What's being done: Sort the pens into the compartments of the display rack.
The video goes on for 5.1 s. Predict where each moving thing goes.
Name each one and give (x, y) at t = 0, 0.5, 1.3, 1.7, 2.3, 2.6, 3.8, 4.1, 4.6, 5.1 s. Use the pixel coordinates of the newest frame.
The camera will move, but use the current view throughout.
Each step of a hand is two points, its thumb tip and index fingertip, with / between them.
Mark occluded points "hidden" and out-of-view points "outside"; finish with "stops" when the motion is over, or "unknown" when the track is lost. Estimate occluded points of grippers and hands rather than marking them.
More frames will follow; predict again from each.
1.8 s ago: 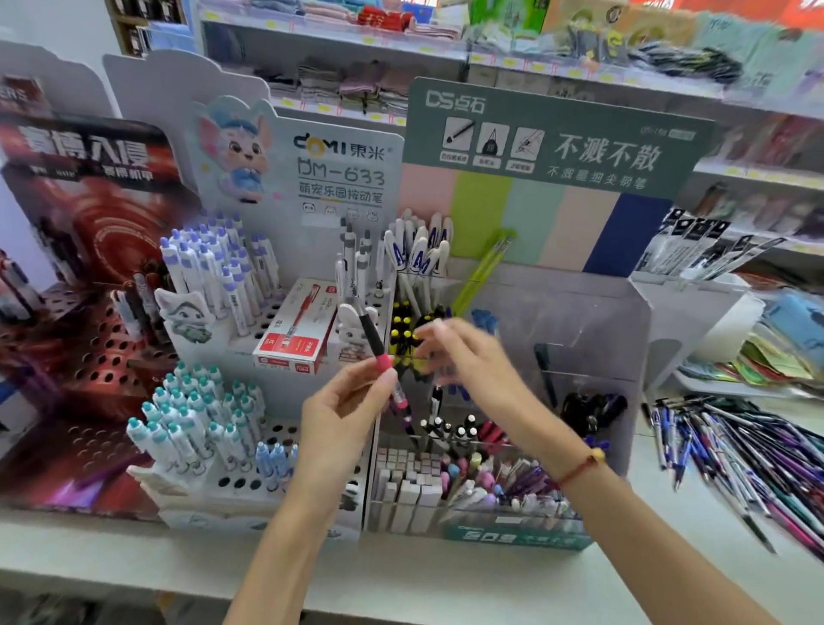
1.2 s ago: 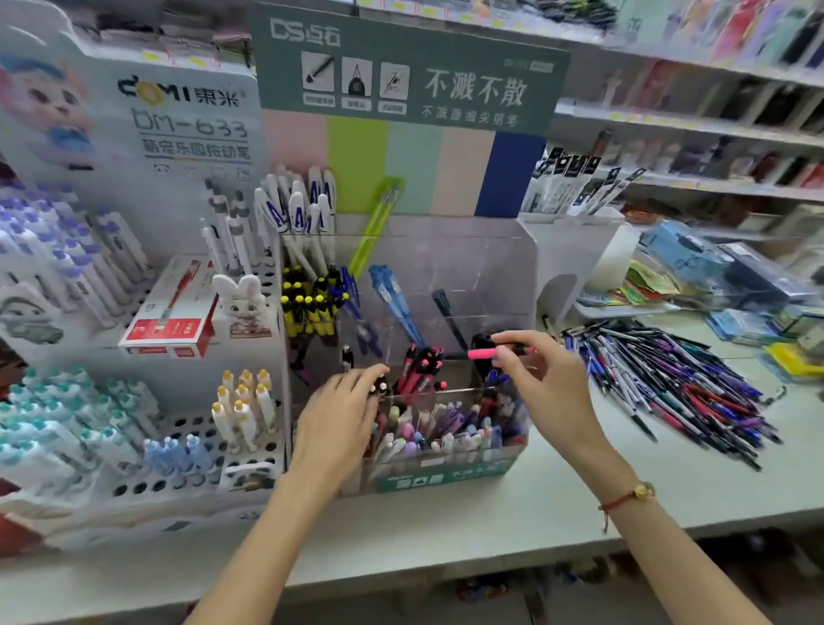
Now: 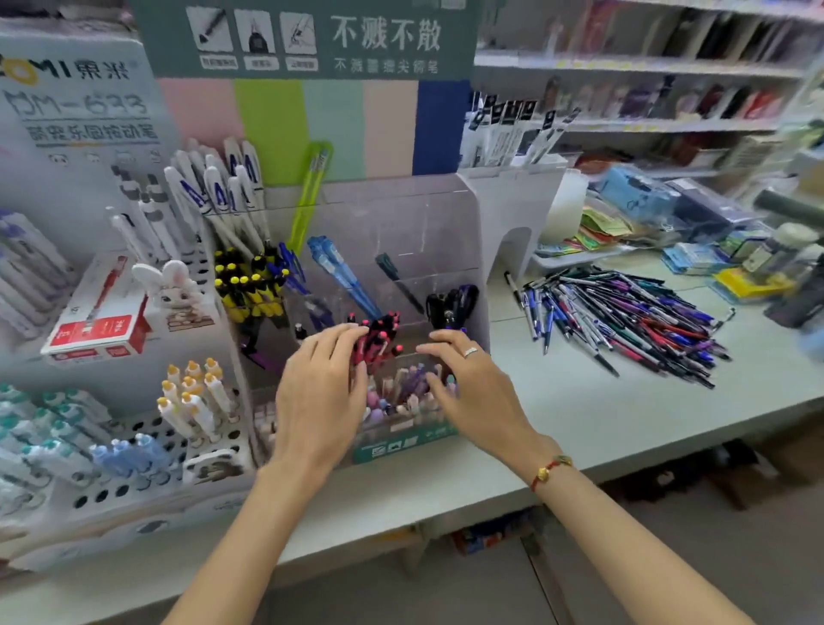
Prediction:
black pen with white barrel: hidden hidden hidden hidden hidden (623, 334) (651, 354) (560, 369) (417, 319) (347, 309)
bunch of white pens with blue clips: hidden hidden hidden (576, 317) (588, 320) (594, 306) (551, 349) (472, 353) (242, 404) (249, 412)
pair of blue and black pens: hidden hidden (536, 302) (535, 317) (540, 358) (559, 356) (560, 363) (477, 371) (217, 433) (213, 438)
translucent blue pen: hidden hidden hidden hidden (540, 338) (556, 331) (549, 317) (469, 320) (201, 374) (192, 390)
left hand: (363, 366)/(364, 329) (605, 395)/(601, 384) (558, 325)/(521, 299) (539, 337)/(520, 324) (546, 352)/(553, 358) (567, 341)/(573, 348) (572, 337)/(571, 330) (499, 339)/(494, 325) (244, 399)/(238, 377) (235, 406)/(219, 383)
right hand: (430, 373)/(420, 347) (668, 422)/(651, 419) (583, 347)/(586, 331) (577, 354)/(592, 345) (608, 351)/(604, 347) (613, 324)/(603, 332) (615, 350)/(639, 373) (546, 370)/(531, 378) (411, 309)/(387, 300) (329, 305)/(336, 306)

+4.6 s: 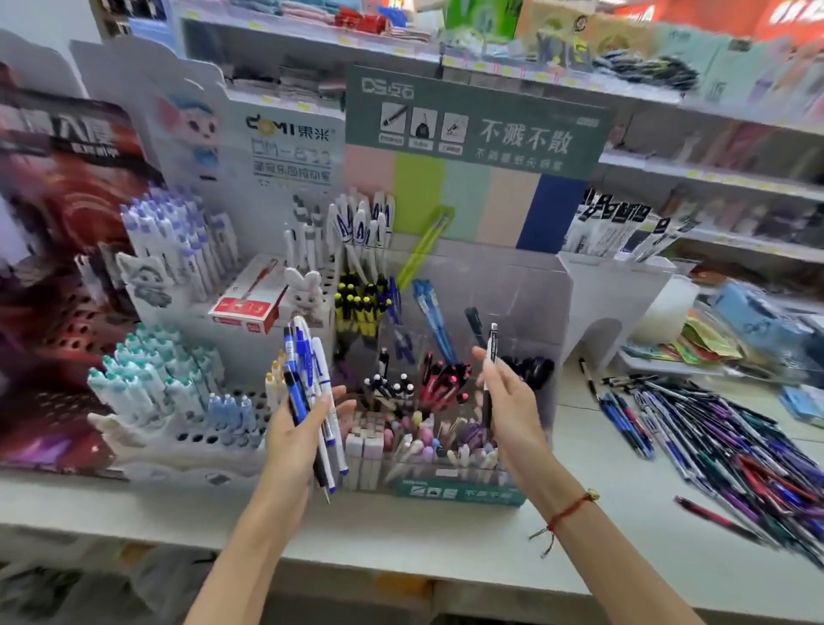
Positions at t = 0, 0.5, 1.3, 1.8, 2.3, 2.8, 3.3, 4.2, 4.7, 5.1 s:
black pen with white barrel: (489, 374) (430, 347) hidden hidden hidden hidden hidden hidden hidden hidden
bunch of white pens with blue clips: (323, 399) (326, 409) (326, 405) (355, 404) (388, 400) (403, 390) (422, 396) (464, 299) (423, 202) (387, 204)
pair of blue and black pens: (301, 415) (296, 419) (296, 415) (321, 430) (347, 418) (362, 407) (395, 392) (346, 331) (298, 321) (288, 321)
translucent blue pen: (305, 363) (294, 375) (300, 369) (334, 366) (377, 367) (394, 356) (425, 353) (356, 301) (305, 282) (296, 273)
left hand: (329, 394)/(330, 375) (320, 398)/(315, 375) (325, 395)/(321, 373) (354, 399)/(362, 382) (394, 398)/(410, 397) (408, 386)/(415, 381) (437, 376)/(444, 382) (370, 307)/(377, 301) (320, 295)/(328, 291) (310, 290)/(318, 284)
right hand: (486, 362)/(467, 349) (416, 339)/(422, 341) (392, 361)/(395, 361) (345, 346)/(352, 328) (387, 369)/(387, 352) (405, 356)/(400, 328) (413, 353)/(422, 364) (500, 270)/(495, 270) (425, 172)/(431, 174) (363, 193)/(376, 188)

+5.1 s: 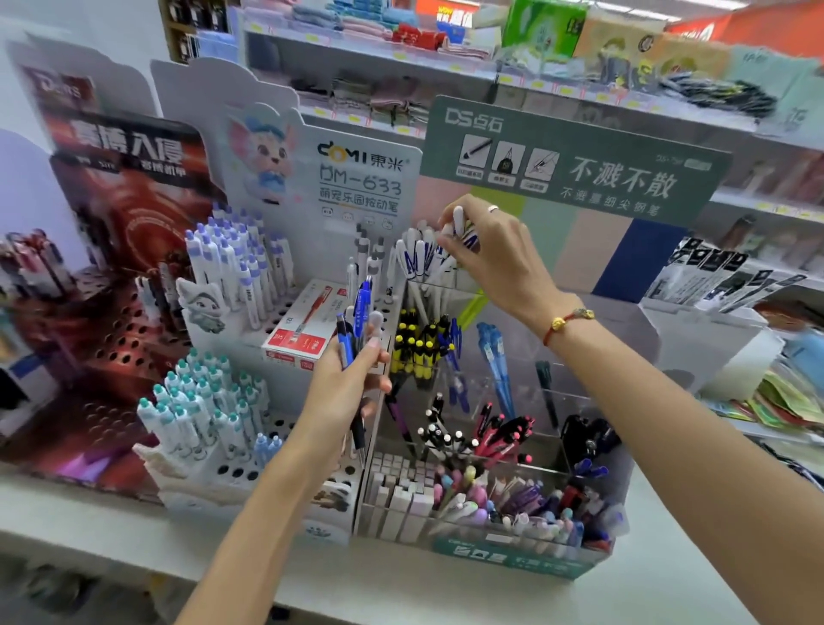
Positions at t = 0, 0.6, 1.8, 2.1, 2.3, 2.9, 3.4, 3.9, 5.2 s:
bunch of white pens with blue clips: (457, 240) (489, 264) (442, 265) hidden hidden hidden hidden hidden hidden
pair of blue and black pens: (349, 367) (351, 365) (359, 387) (424, 414) (455, 439) (509, 499) (578, 417) (628, 440) hidden
translucent blue pen: (362, 316) (364, 320) (364, 336) (452, 399) (483, 437) (460, 416) (442, 401) (399, 386) (553, 441)
left hand: (376, 336)/(383, 328) (378, 340)/(387, 327) (389, 361)/(409, 349) (448, 418)/(458, 416) (474, 441)/(471, 465) (547, 507)/(538, 520) (443, 403)/(459, 420) (395, 398)/(413, 393) (541, 475)/(543, 448)
right hand: (440, 232)/(453, 227) (498, 246)/(496, 245) (442, 257)/(448, 235) (445, 366)/(448, 375) (475, 409)/(462, 412) (529, 481)/(522, 468) (608, 412)/(613, 411) (671, 431)/(679, 433) (540, 440)/(533, 424)

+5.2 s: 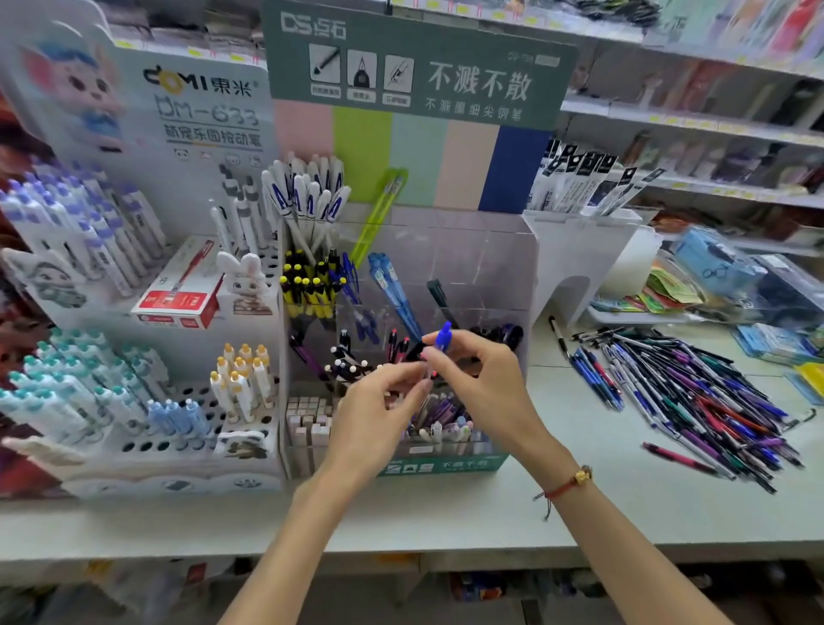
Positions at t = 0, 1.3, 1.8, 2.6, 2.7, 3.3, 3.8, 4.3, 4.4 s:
translucent blue pen: (438, 348) (380, 306) stops
white pen with black grip: (559, 336) (559, 336) (559, 336) (565, 366) (566, 377) hidden hidden (551, 394) (549, 395)
light blue pen: hidden hidden hidden (604, 376) (604, 376) (587, 375) (573, 373) (550, 402) (549, 403)
pair of pink and black pens: hidden hidden hidden (608, 374) (608, 374) (605, 377) (580, 388) (552, 377) (548, 379)
small bunch of white and blue pens: hidden hidden hidden hidden hidden (627, 363) (595, 370) (598, 393) (597, 397)
left hand: (431, 381)/(433, 358) (482, 327)/(492, 311) (610, 382)/(603, 378) (571, 385)/(558, 364) (577, 393)/(562, 376) (622, 381)/(573, 358) (587, 392)/(563, 387) (566, 383)/(552, 388) (563, 382)/(549, 387)
right hand: (426, 349)/(420, 337) (554, 380)/(549, 369) (674, 436)/(673, 404) (619, 360)/(618, 354) (610, 362)/(613, 361) (638, 406)/(630, 377) (637, 403)/(627, 377) (597, 377)/(583, 351) (583, 384)/(576, 355)

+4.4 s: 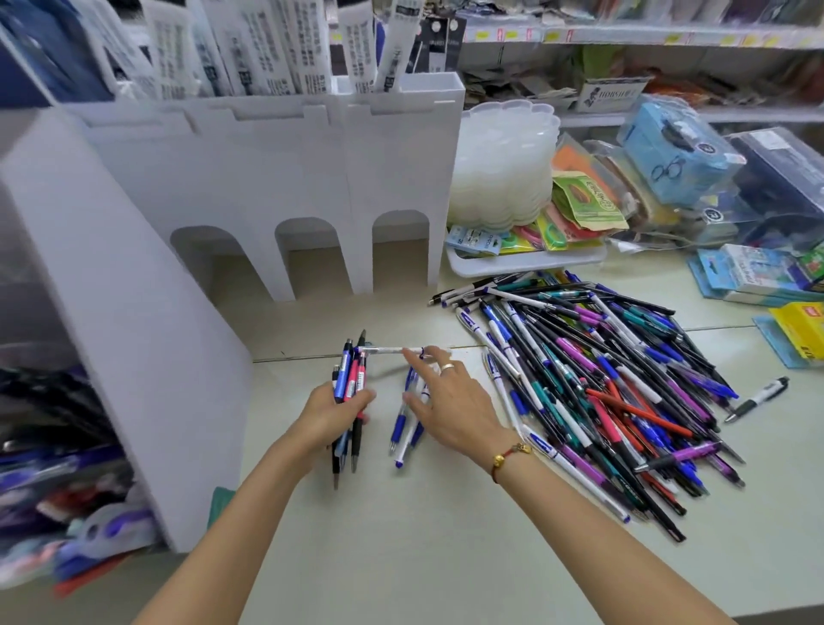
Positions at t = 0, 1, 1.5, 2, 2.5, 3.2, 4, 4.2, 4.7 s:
light blue pen: (345, 425) (360, 442) outside outside outside hidden hidden hidden hidden
pair of pink and black pens: (352, 384) (344, 434) outside outside outside outside outside outside outside
blue pen with black grip and silver tip: (341, 384) (326, 418) outside outside outside outside outside outside outside
small bunch of white and blue pens: (411, 415) (446, 421) stops
left hand: (372, 388)/(361, 392) (367, 423)/(386, 421) outside outside outside outside outside outside outside
right hand: (408, 386)/(407, 339) (383, 370)/(365, 376) outside/(5, 465) outside outside outside outside outside outside

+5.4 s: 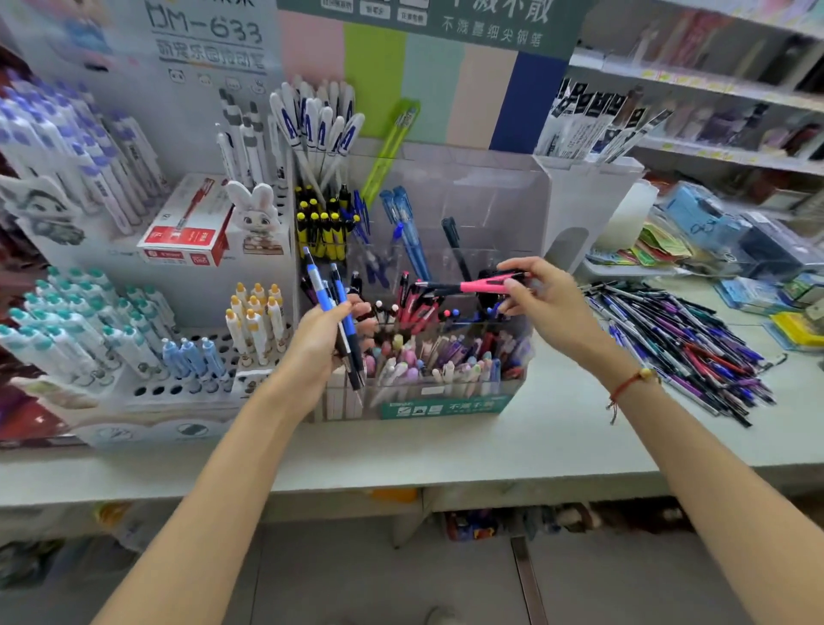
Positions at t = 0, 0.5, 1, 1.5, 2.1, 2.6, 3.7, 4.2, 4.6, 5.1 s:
white pen with black grip: hidden hidden hidden hidden (383, 316) (393, 339) (345, 251) hidden hidden hidden
pair of pink and black pens: (479, 285) (450, 276) hidden hidden hidden hidden hidden hidden hidden hidden
blue and black pen: (348, 322) (331, 320) (345, 308) (376, 333) (526, 268) hidden hidden hidden hidden hidden
blue pen with black grip and silver tip: (324, 303) (308, 303) (317, 298) (354, 320) (377, 303) (381, 313) hidden hidden hidden hidden
left hand: (347, 301)/(362, 298) (329, 296)/(345, 290) (343, 296)/(361, 283) (381, 324)/(399, 311) (402, 297)/(419, 296) (401, 310)/(422, 311) (354, 245)/(352, 236) (377, 290)/(374, 278) (371, 271)/(358, 290) (613, 283)/(615, 262)
right hand: (509, 284)/(497, 271) (467, 258)/(464, 249) (432, 292)/(419, 267) (429, 289)/(421, 261) (545, 255)/(552, 237) (467, 284)/(465, 271) (470, 306)/(469, 287) (469, 338)/(475, 296) (469, 328)/(463, 295) (648, 341)/(629, 335)

